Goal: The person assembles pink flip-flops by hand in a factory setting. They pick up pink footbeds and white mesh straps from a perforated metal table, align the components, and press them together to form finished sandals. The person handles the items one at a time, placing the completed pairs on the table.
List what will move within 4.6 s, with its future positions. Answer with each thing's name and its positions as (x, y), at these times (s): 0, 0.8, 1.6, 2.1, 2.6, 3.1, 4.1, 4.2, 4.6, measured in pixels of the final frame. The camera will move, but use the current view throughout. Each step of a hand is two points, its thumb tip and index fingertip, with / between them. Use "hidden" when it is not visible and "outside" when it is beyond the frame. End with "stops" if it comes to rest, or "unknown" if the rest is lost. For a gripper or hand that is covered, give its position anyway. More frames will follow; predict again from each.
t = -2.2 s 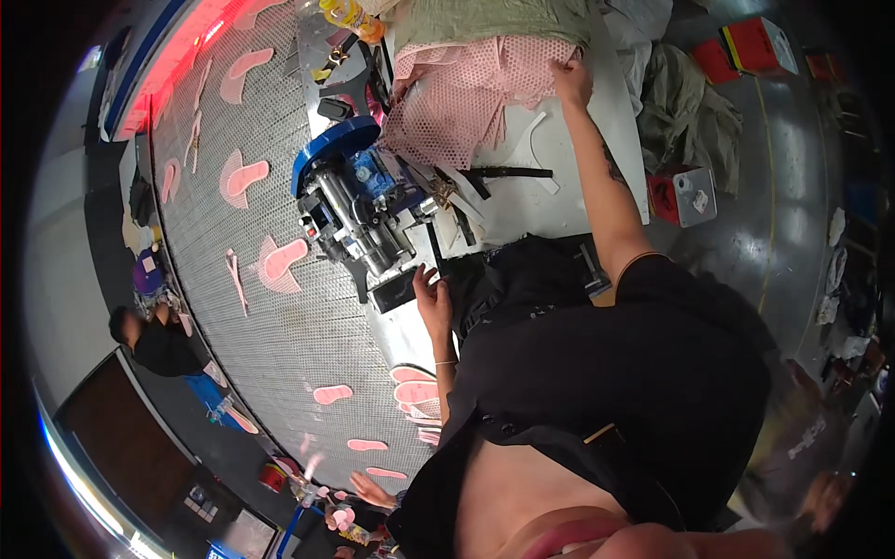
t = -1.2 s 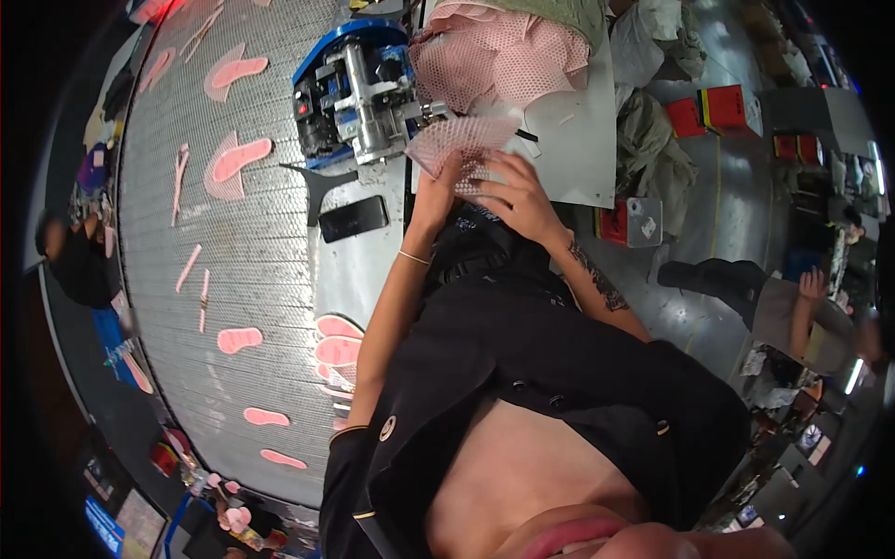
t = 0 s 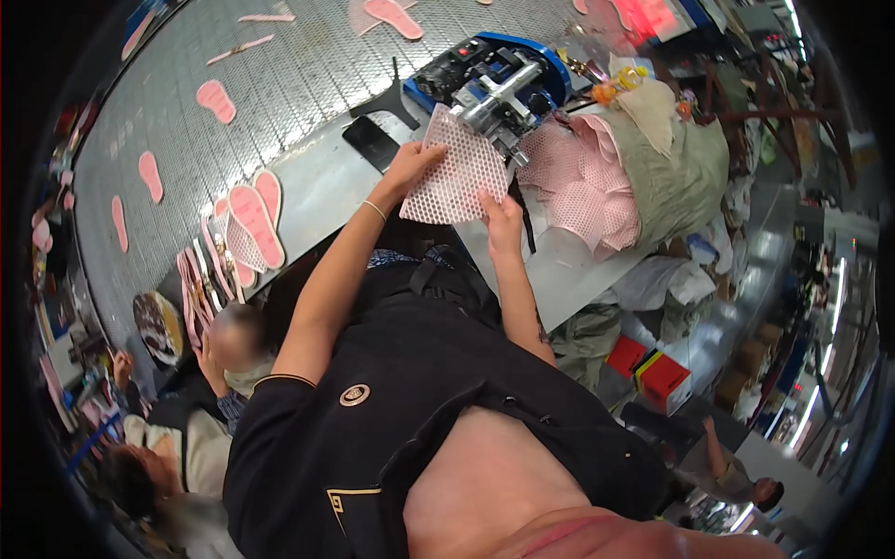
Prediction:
pink mesh upper: (456, 175) (414, 144) (368, 99) (349, 61) (311, 22) (335, 32) stops
pink footbed: (215, 101) (215, 101) (215, 101) (223, 83) (238, 110) (317, 40) (355, 42) stops
left hand: (444, 147)/(447, 159) (430, 164)/(445, 179) (323, 148)/(313, 139) (262, 89)/(234, 91) (264, 137)/(237, 136) (343, 75)/(306, 64) (327, 184)/(297, 166) (325, 189)/(294, 173) (366, 238)/(337, 223)
right hand: (484, 192)/(480, 193) (474, 154)/(473, 151) (382, 104)/(369, 97) (364, 58)/(353, 58) (327, 21)/(318, 25) (361, 116)/(355, 120) (542, 193)/(565, 185) (547, 190)/(576, 187) (553, 211)/(558, 198)

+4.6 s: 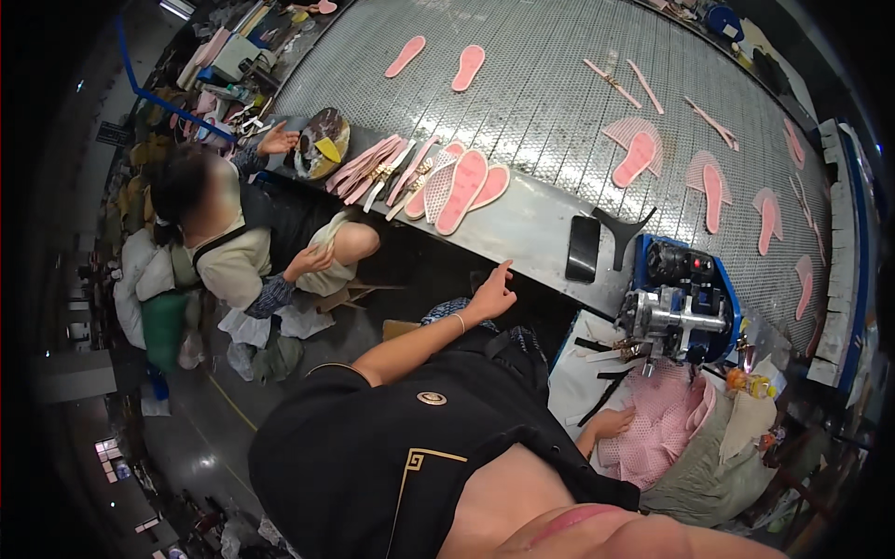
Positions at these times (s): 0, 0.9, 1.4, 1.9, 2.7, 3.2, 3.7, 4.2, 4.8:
pink mesh upper: hidden (619, 294) (577, 316) (591, 362) (597, 306) (594, 263) (594, 200) (599, 176) (624, 110)
pink footbed: (468, 67) (468, 67) (468, 67) (468, 67) (468, 67) (468, 67) (468, 67) (503, 70) (522, 124)
left hand: (511, 292)/(507, 260) (584, 280)/(606, 282) (596, 288)/(594, 292) (615, 336)/(604, 345) (591, 319)/(587, 327) (586, 284)/(577, 303) (569, 186)/(569, 173) (513, 99)/(496, 79) (515, 168)/(497, 138)
right hand: (621, 413)/(634, 410) (635, 343)/(647, 328) (585, 356)/(589, 342) (583, 393)/(582, 386) (630, 336)/(624, 337) (617, 315)/(620, 309) (606, 208)/(601, 194) (621, 169)/(614, 157) (604, 143)/(596, 141)

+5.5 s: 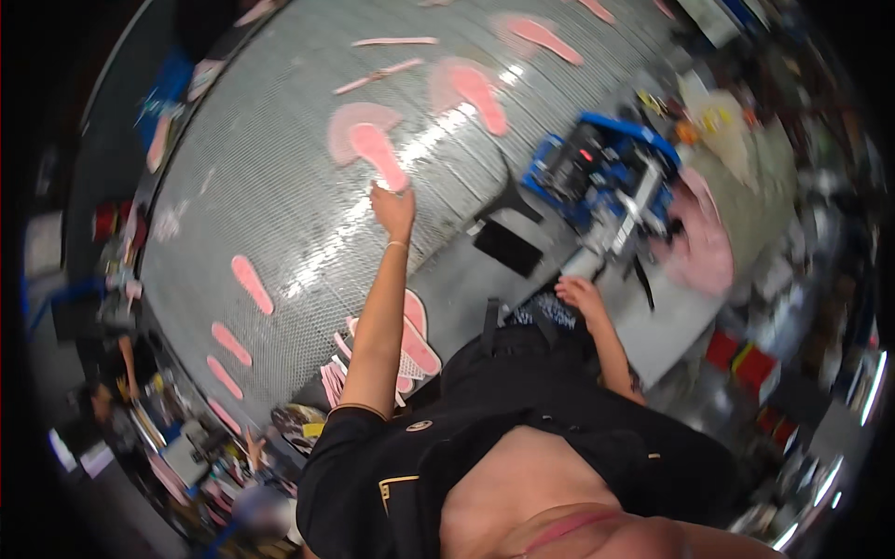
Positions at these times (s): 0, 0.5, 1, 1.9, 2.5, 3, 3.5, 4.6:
pink footbed: (378, 154) (440, 153) stops
pink mesh upper: hidden hidden (682, 241) (655, 323) (638, 298) (613, 301) (617, 304) (574, 266)
left hand: (410, 192)/(372, 182) (483, 300)/(457, 271) (573, 303)/(569, 281) (629, 310)/(636, 311) (620, 305)/(619, 297) (609, 296)/(607, 292) (613, 273)/(608, 278) (582, 292)/(580, 293)
right hand: (566, 282)/(560, 280) (670, 278)/(677, 275) (699, 257)/(702, 249) (674, 370)/(681, 367) (670, 326)/(673, 306) (630, 326)/(627, 312) (638, 331)/(634, 325) (614, 259)/(617, 258)

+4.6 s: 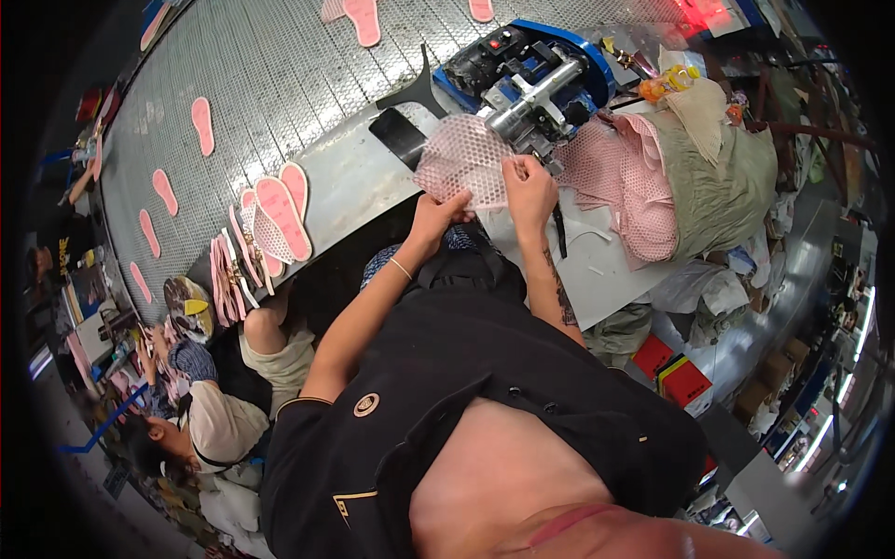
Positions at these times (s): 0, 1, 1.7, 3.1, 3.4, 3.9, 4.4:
pink mesh upper: (466, 164) (321, 170) (289, 161) (277, 46) (277, 46) (279, 41) (275, 37)
pink footbed: (203, 126) (203, 126) (203, 126) (231, 92) (269, 48) (257, 65) (267, 57)
left hand: (467, 193)/(467, 197) (339, 170)/(322, 156) (301, 188)/(266, 187) (270, 108)/(245, 113) (300, 70)/(273, 65) (289, 92)/(261, 83) (304, 81)/(274, 77)
right hand: (509, 158)/(516, 162) (337, 168)/(334, 152) (301, 131)/(290, 144) (314, 71)/(320, 78) (349, 98)/(351, 104) (310, 58)/(306, 56) (300, 41)/(295, 28)

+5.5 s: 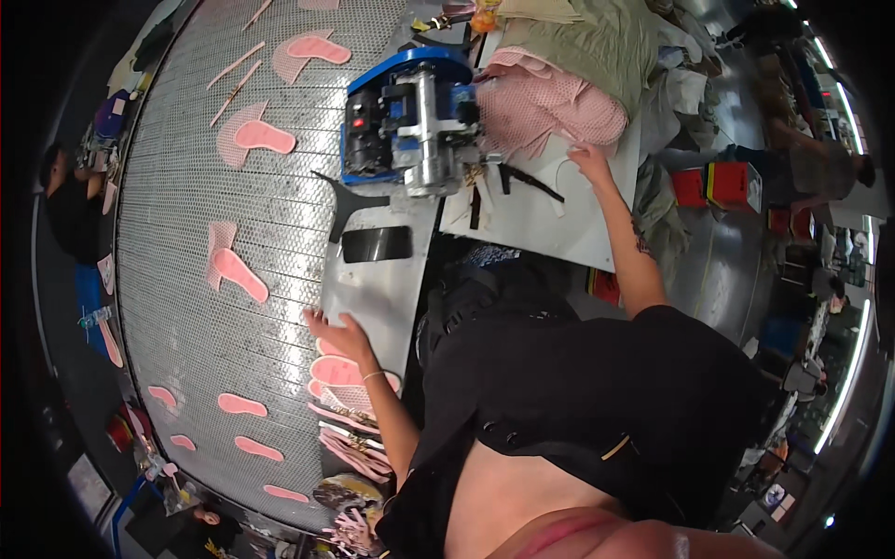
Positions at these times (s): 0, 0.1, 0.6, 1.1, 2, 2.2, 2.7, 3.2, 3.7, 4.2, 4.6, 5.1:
pink mesh upper: hidden hidden (560, 111) (597, 141) (500, 219) (498, 224) (473, 214) (430, 221) (400, 235) (364, 276) (335, 270) (269, 270)
pink footbed: (242, 405) (242, 405) (242, 405) (242, 405) (242, 405) (242, 405) (242, 405) (242, 405) (242, 405) (242, 405) (242, 405) (231, 369)
left hand: (342, 314)/(306, 311) (346, 327)/(310, 327) (449, 291)/(427, 276) (529, 212)/(533, 189) (474, 193)/(478, 179) (471, 197)/(476, 199) (436, 191)/(443, 199) (444, 242)/(448, 241) (421, 241)/(445, 233) (399, 287)/(377, 278) (332, 317)/(311, 310) (249, 355)/(240, 380)
right hand: (566, 154)/(570, 149) (568, 126)/(575, 126) (577, 121)/(581, 125) (607, 125)/(606, 118) (525, 211)/(514, 204) (528, 218)/(519, 217) (502, 209)/(496, 211) (458, 196)/(465, 203) (459, 205)/(464, 220) (390, 309)/(364, 277) (337, 273)/(326, 272) (257, 263)/(254, 268)

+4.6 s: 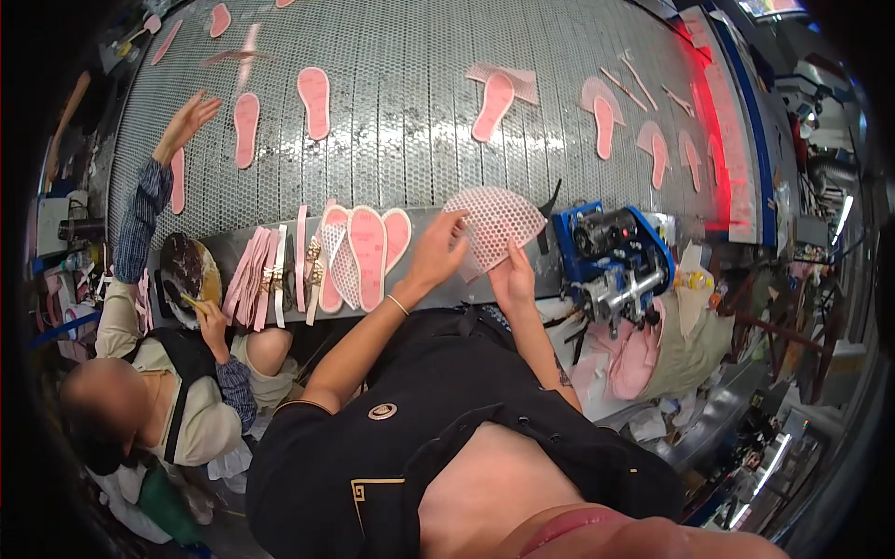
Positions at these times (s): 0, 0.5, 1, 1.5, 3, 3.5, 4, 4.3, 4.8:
pink mesh upper: (495, 226) (466, 147) (422, 87) stops
pink footbed: (315, 102) (316, 87) (338, 139) (420, 105) (470, 146) stops
pink mesh upper: (590, 380) (590, 380) (590, 380) (590, 380) (588, 357) (554, 340) (549, 295) (542, 290) (533, 269)
left hand: (464, 239)/(462, 213) (331, 117)/(299, 109) (349, 182)/(311, 167) (426, 141)/(390, 120) (603, 362)/(603, 359) (582, 321)/(580, 330) (564, 283)/(559, 290) (549, 306)/(546, 306) (546, 294)/(553, 309)
right hand: (514, 239)/(502, 223) (493, 143)/(476, 134) (422, 123)/(415, 127) (518, 343)/(519, 339) (592, 389)/(603, 383) (578, 376)/(571, 369) (577, 327)/(569, 332) (586, 312)/(580, 308) (598, 324)/(593, 319)

